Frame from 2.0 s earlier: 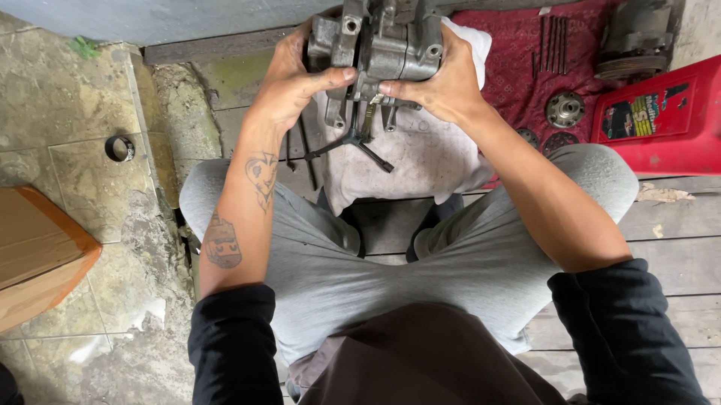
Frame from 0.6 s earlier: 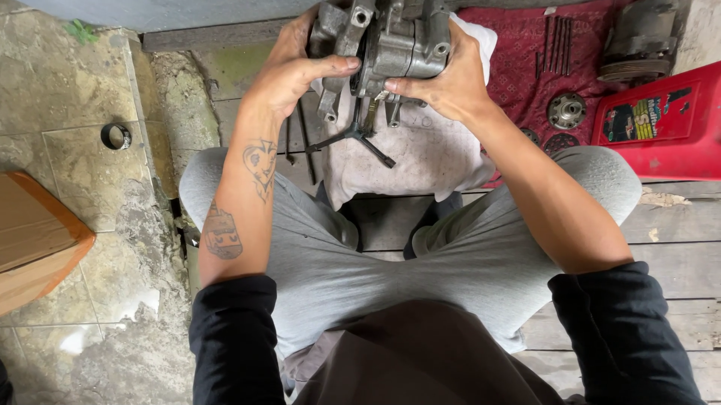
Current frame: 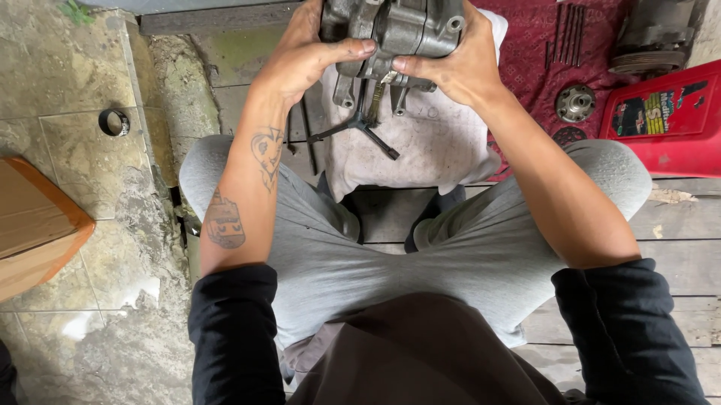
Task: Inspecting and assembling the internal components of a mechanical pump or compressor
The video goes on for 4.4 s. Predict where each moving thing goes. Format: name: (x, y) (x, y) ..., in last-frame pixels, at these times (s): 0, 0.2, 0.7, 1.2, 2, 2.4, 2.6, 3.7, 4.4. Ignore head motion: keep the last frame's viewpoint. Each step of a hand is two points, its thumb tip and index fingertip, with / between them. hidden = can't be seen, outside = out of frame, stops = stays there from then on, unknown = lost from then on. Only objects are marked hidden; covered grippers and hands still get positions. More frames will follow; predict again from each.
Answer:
grey metal compressor body: (391, 30) (392, 31) (396, 32) (426, 49) (470, 97) (462, 100) (461, 100) (443, 80) (442, 73)
left hand: (368, 51)/(357, 0) (369, 53)/(358, 3) (376, 75)/outside (401, 111)/outside (414, 66)/(430, 76) (402, 61)/(434, 68) (406, 59)/(425, 62) (412, 62)/(405, 37) (321, 1)/outside
right hand: (396, 68)/(420, 8) (397, 69)/(421, 11) (398, 73)/(424, 12) (424, 94)/(454, 13) (478, 103)/(531, 110) (450, 104)/(536, 121) (438, 105)/(509, 116) (460, 46)/(481, 23) (459, 38)/(476, 27)

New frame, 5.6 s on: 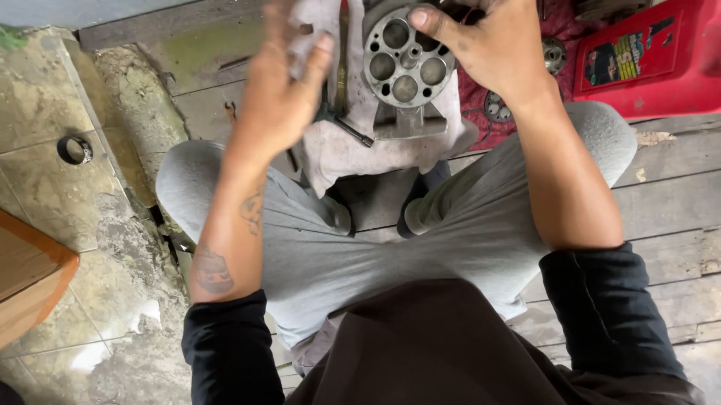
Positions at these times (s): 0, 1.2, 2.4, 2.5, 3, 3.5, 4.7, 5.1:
left hand: (323, 48)/outside (413, 88)/(413, 33) (411, 62)/(411, 35) (417, 61)/(420, 17) (417, 60)/(429, 20) (427, 53)/(419, 29) unknown
right hand: (415, 19)/(437, 4) (445, 52)/(434, 29) (403, 119)/(445, 15) (401, 117)/(441, 18) (401, 117)/(439, 18) (400, 114)/(437, 22) (399, 103)/(445, 1) (391, 104)/(433, 10)

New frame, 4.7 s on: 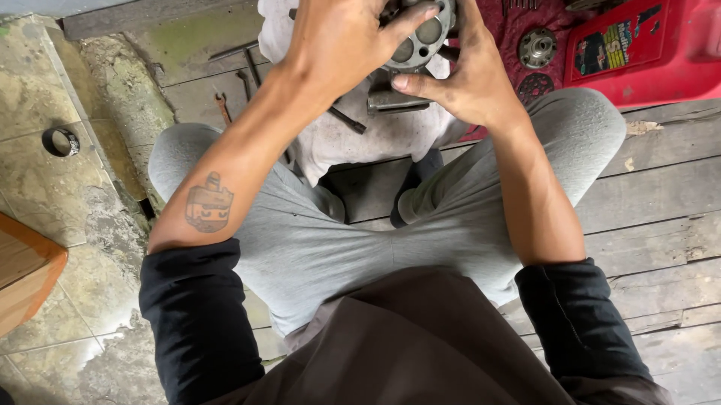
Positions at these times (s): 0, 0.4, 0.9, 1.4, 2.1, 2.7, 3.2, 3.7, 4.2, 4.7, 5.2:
grey metal compressor body: (408, 36) (406, 37) (400, 33) (408, 28) (398, 38) (387, 43) (380, 50) (387, 55) (388, 52) (395, 53) (406, 51)
right hand: (396, 87)/outside (388, 87)/outside (377, 80)/outside (374, 78)/outside (402, 95)/outside (401, 61)/outside (395, 23)/(401, 4) (415, 25)/(419, 14) (419, 27)/(416, 16) (435, 31)/(394, 12) (443, 31)/(403, 12)

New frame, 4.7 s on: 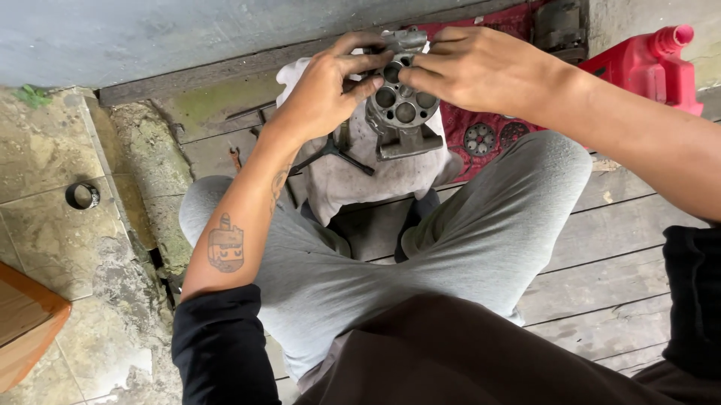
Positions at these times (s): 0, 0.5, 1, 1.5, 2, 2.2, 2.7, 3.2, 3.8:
left hand: (380, 84)/(390, 60) (374, 122)/(398, 59) (376, 123)/(399, 60) stops
right hand: (437, 76)/(405, 63) (444, 76)/(413, 62) (445, 76)/(417, 64) (429, 75)/(427, 67) (457, 68)/(419, 62) (435, 67)/(432, 63) (443, 65)/(435, 67) (445, 68)/(431, 55) (445, 59)/(437, 59)

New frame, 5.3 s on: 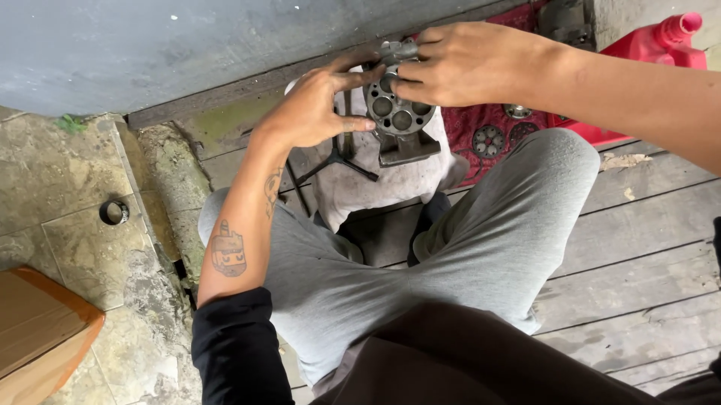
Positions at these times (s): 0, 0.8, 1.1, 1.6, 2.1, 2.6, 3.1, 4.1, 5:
left hand: (370, 133)/(382, 77) (373, 134)/(384, 76) (382, 130)/(387, 77) (403, 87)/(378, 92) (406, 97)/(385, 86) (383, 157)/(383, 54) (386, 157)/(384, 58) (389, 159)/(386, 59) (392, 162)/(390, 62)
right hand: (434, 74)/(409, 74) (413, 87)/(445, 55) (409, 159)/(416, 64) (397, 152)/(410, 68) (398, 156)/(407, 70) (396, 151)/(398, 68) (388, 110)/(381, 98) (381, 110)/(387, 90) (387, 118)/(401, 56)

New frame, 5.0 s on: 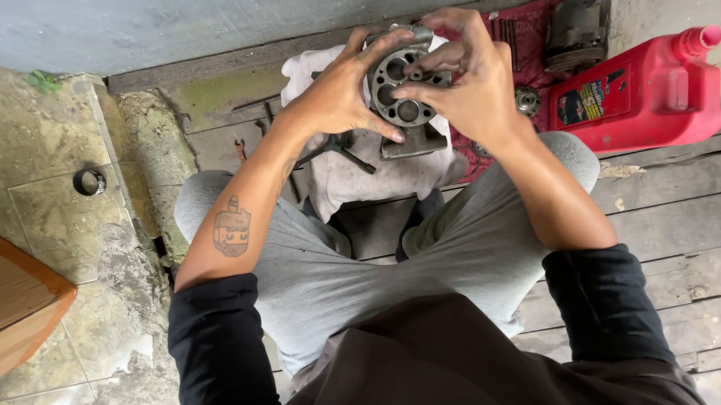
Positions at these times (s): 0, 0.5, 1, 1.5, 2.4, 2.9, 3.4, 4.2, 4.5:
grey metal compressor body: (408, 90) (408, 92) (407, 92) (405, 91) (394, 102) (394, 99) (398, 102) stops
right hand: (399, 97)/(425, 28) (409, 98)/(420, 42) (416, 97)/(418, 50) (415, 95)/(394, 73) (401, 109)/(387, 82) (411, 104)/(395, 80) (407, 106)/(406, 62) (410, 103)/(404, 69) (406, 100)/(422, 81)

